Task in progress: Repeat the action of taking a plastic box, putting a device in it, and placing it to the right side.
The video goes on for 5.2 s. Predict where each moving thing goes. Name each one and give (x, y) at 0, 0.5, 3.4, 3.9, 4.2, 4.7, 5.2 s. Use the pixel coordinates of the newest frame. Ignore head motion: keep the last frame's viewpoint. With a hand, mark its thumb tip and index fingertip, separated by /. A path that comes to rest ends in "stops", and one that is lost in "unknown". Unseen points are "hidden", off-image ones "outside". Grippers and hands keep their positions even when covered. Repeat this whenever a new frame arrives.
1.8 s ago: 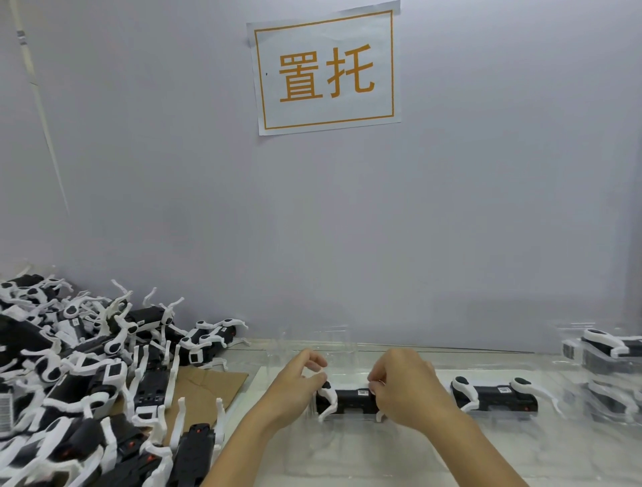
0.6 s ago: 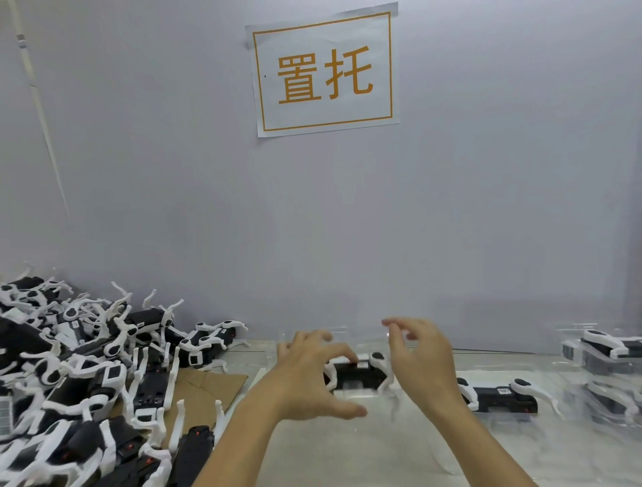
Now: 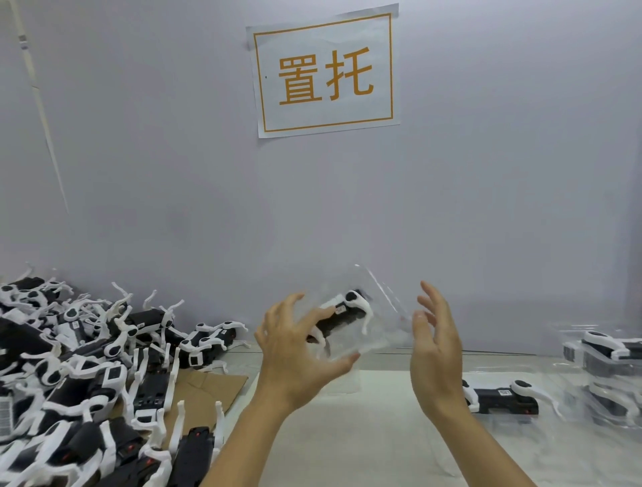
black and white robot dog: (339, 317) (298, 293) hidden hidden hidden (505, 353) (489, 349)
clear plastic tray: (343, 321) (292, 303) hidden hidden hidden (506, 364) (491, 357)
left hand: (360, 355)/(341, 315) (250, 302)/(323, 303) unknown
right hand: (416, 310)/(418, 281) (418, 316)/(406, 292) (365, 285)/(337, 264) (396, 301)/(374, 287) (422, 332)/(405, 320) (430, 346)/(405, 319) (417, 327)/(405, 322)

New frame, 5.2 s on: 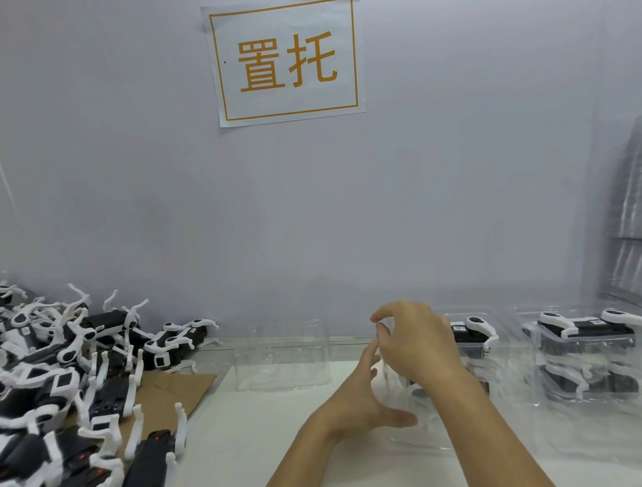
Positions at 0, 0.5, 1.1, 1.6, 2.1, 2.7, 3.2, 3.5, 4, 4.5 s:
clear plastic tray: (282, 356) (282, 356) (298, 304) (317, 297) (289, 289) (302, 340) (301, 338) (306, 366) (310, 408) (314, 409)
left hand: (420, 419)/(386, 334) (314, 355)/(319, 329) (318, 338)/(323, 337) (309, 316)/(296, 297) (260, 272)/(280, 287) (290, 299)/(303, 308) (280, 295)/(284, 304) (246, 287)/(242, 284) (252, 352)/(246, 343) (176, 394)/(191, 377)
right hand: (381, 316)/(370, 311) (381, 313)/(371, 306) (342, 304)/(341, 275) (366, 298)/(366, 280) (337, 328)/(334, 331) (318, 308)/(315, 305) (315, 307)/(314, 301) (294, 338)/(289, 331) (287, 404)/(286, 392) (286, 379)/(283, 373)

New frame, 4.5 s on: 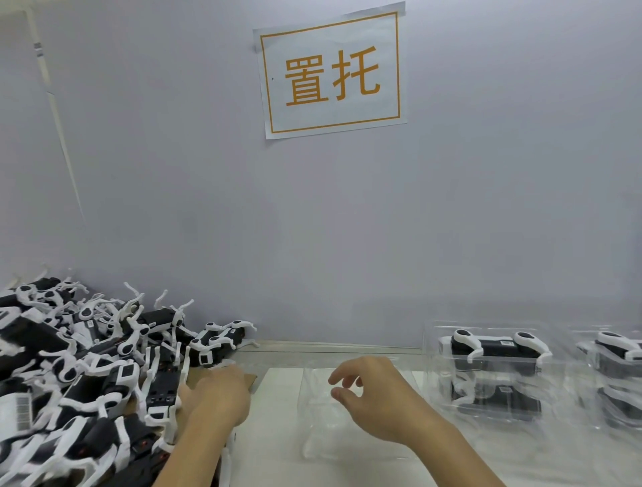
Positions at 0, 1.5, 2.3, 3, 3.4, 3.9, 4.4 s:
clear plastic tray: (357, 416) (357, 416) (357, 416) (356, 440) (356, 438) (357, 440) (350, 438)
black and white robot dog: (204, 450) (368, 307) (358, 323) (346, 344) (350, 374) (351, 393) (345, 392)
left hand: (224, 391)/(236, 376) (304, 291)/(320, 287) (315, 306)/(333, 313) (314, 383)/(322, 368) (308, 400)/(326, 369) (316, 382)/(335, 378) (311, 371)/(329, 373)
right hand: (331, 384)/(326, 378) (361, 314)/(363, 295) (360, 334)/(361, 309) (348, 352)/(345, 343) (353, 382)/(357, 381) (352, 393)/(362, 393) (343, 393)/(353, 392)

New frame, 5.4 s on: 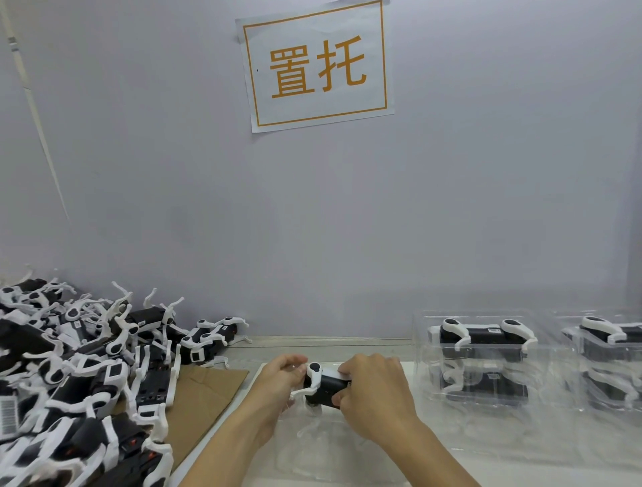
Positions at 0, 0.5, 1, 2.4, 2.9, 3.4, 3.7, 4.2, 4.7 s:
clear plastic tray: (341, 432) (340, 430) (339, 431) (341, 421) stops
black and white robot dog: (336, 389) (336, 394) (336, 400) (339, 396) (339, 395) (340, 397) (339, 395) (329, 400) (331, 398)
left hand: (303, 368)/(309, 360) (300, 386)/(308, 383) (304, 384)/(308, 367) (310, 374)/(305, 357) (315, 373)/(305, 356) (314, 370)/(304, 354) (315, 370)/(304, 354) (299, 368)/(309, 358) (297, 380)/(308, 359)
right hand: (341, 381)/(347, 387) (341, 383)/(342, 386) (348, 394)/(354, 390) (363, 375)/(363, 386) (374, 379)/(376, 384) (371, 380)/(365, 378) (375, 381)/(374, 385) (303, 385)/(324, 412) (303, 391)/(315, 410)

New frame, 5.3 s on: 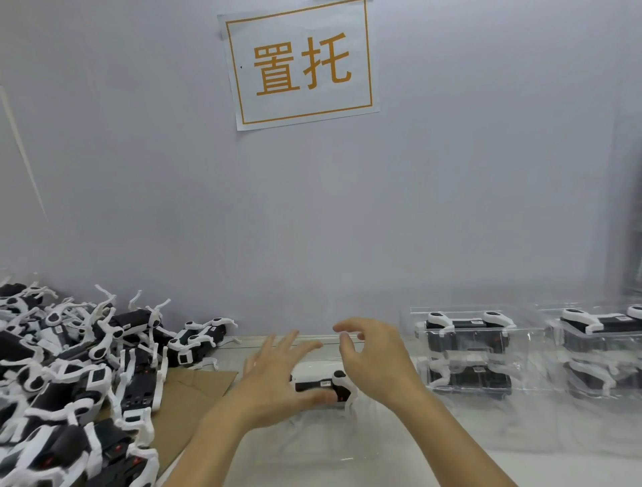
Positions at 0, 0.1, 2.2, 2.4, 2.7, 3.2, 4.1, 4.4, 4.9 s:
clear plastic tray: (321, 412) (320, 411) hidden hidden outside hidden hidden hidden hidden
black and white robot dog: (321, 390) (320, 390) hidden hidden outside hidden hidden hidden hidden
left hand: (335, 392)/(325, 343) (341, 408)/(330, 354) unknown
right hand: (340, 333)/(330, 327) (340, 334)/(329, 329) (363, 250)/(343, 246) (365, 251)/(343, 248) (364, 256)/(343, 252) (458, 186)/(437, 176) outside outside outside

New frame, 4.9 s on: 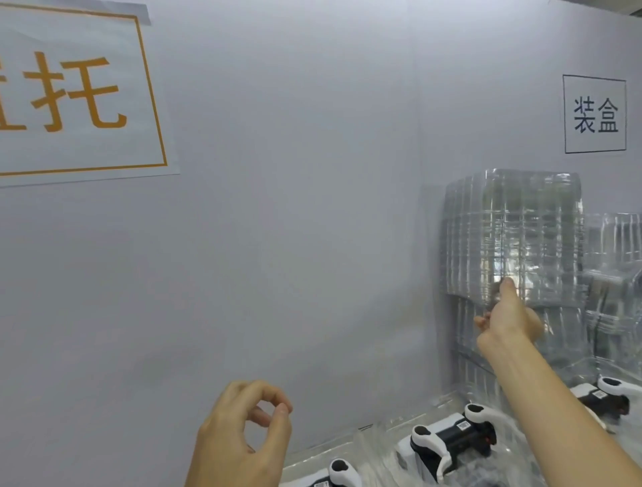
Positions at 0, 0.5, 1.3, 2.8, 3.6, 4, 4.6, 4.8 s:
stack of clear plastic trays: (514, 239) (496, 237) outside outside outside stops
clear plastic tray: hidden hidden hidden (106, 413) outside outside outside outside
left hand: (283, 409)/(298, 407) (230, 408)/(241, 411) outside (93, 434)/(102, 435) outside outside outside outside
right hand: (502, 276)/(494, 295) (455, 298)/(471, 287) outside outside/(174, 469) outside/(119, 471) outside outside outside

